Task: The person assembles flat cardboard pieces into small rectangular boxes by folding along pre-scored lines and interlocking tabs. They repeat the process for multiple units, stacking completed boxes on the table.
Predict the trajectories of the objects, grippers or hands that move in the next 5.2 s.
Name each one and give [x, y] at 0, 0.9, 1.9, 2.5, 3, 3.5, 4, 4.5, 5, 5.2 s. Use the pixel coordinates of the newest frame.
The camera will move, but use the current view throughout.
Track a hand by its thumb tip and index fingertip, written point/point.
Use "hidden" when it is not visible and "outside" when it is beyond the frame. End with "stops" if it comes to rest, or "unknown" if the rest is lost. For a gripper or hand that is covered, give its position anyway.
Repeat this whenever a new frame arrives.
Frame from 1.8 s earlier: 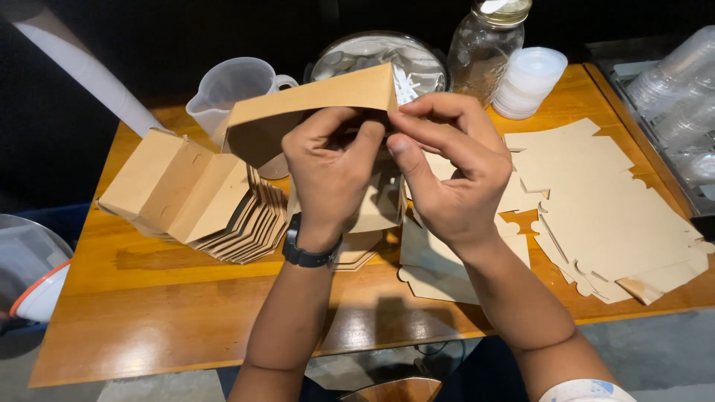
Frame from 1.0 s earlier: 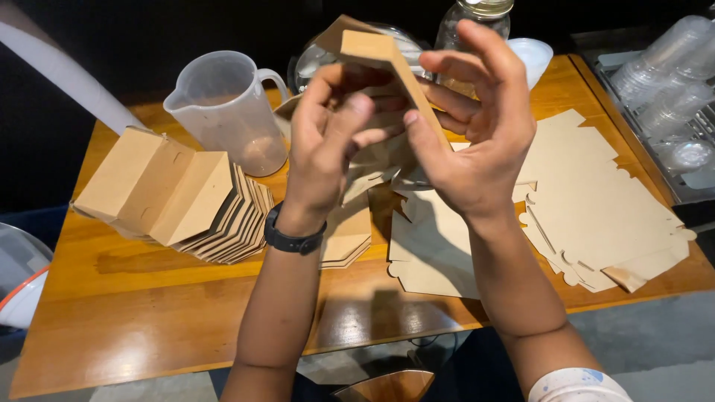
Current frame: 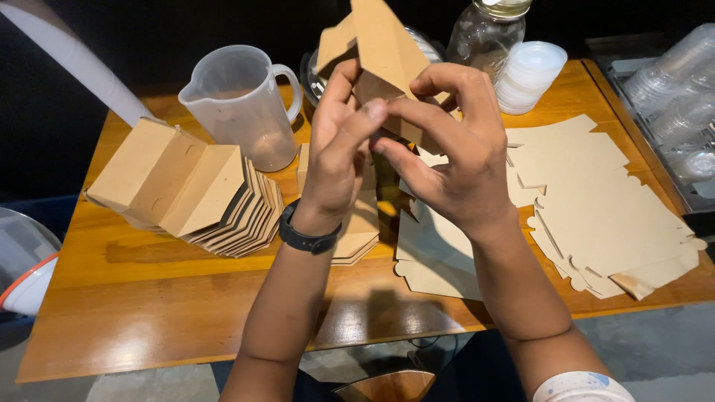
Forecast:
brown cardboard clamshell box: [380, 67] [403, 94] [334, 87] [332, 119] [336, 92] [339, 113] [327, 127] [324, 131] [378, 54] [377, 75]
left hand: [371, 100]/[383, 59] [435, 134]/[427, 115] [397, 104]/[373, 85] [347, 125]/[383, 114] [334, 126]/[397, 98] [397, 138]/[401, 169] [398, 140]/[395, 117] [398, 147]/[401, 159] [383, 117]/[406, 113] [385, 94]/[388, 112]
right hand: [377, 134]/[392, 105] [471, 84]/[458, 96] [457, 88]/[447, 92] [457, 92]/[449, 93] [455, 96]/[446, 95] [405, 146]/[432, 82] [402, 144]/[417, 122] [409, 140]/[429, 104] [414, 112]/[453, 89] [393, 163]/[423, 68]

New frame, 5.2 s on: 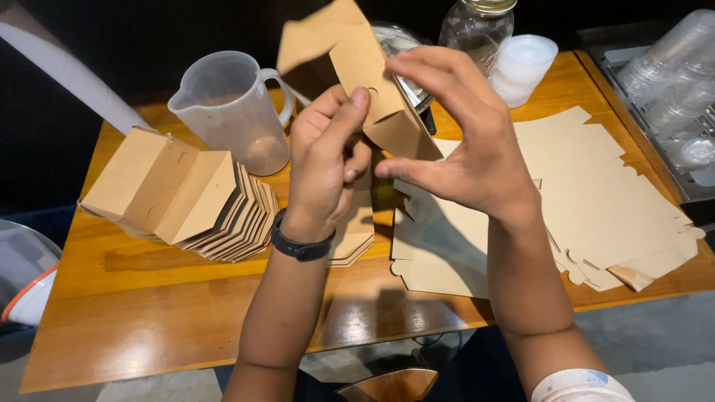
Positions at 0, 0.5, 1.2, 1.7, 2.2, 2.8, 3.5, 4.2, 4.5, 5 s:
brown cardboard clamshell box: [352, 76] [398, 119] [390, 142] [405, 160] [381, 154] [380, 157] [399, 174] [442, 268] [361, 326] [204, 191]
left hand: [362, 94]/[367, 113] [332, 111]/[232, 52] [336, 113]/[354, 69] [330, 103]/[339, 66] [342, 96]/[355, 74] [327, 96]/[344, 74] [330, 97]/[350, 76] [363, 253]/[409, 266] [278, 367]/[306, 318] [125, 213]/[76, 247]
right hand: [372, 164]/[396, 68] [476, 70]/[487, 24] [450, 72]/[454, 99] [458, 86]/[433, 68] [456, 113]/[446, 61] [447, 104]/[447, 58] [459, 96]/[463, 66] [509, 193]/[491, 197] [394, 288]/[371, 249] unknown

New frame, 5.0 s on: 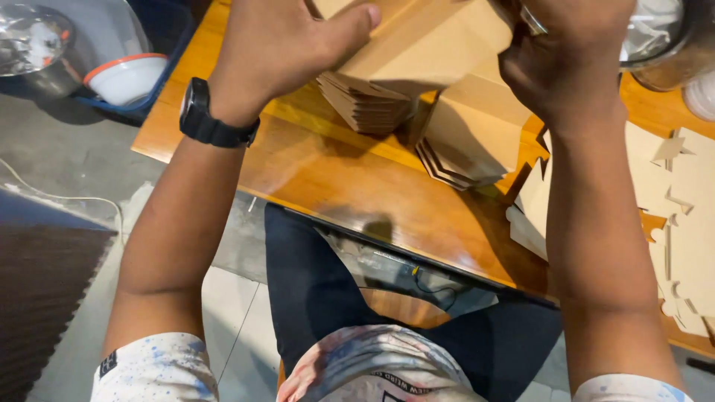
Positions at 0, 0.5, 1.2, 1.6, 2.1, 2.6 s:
brown cardboard clamshell box: [419, 33] [367, 31] stops
short stack of folded cardboard pieces: [475, 128] [501, 121] [493, 148] [504, 144] [496, 142] [486, 153]
left hand: [369, 10]/[312, 22] [489, 86]/[533, 47] [500, 139]/[547, 78] [538, 103]/[504, 53] [508, 87]/[501, 58] [508, 136]/[496, 70]

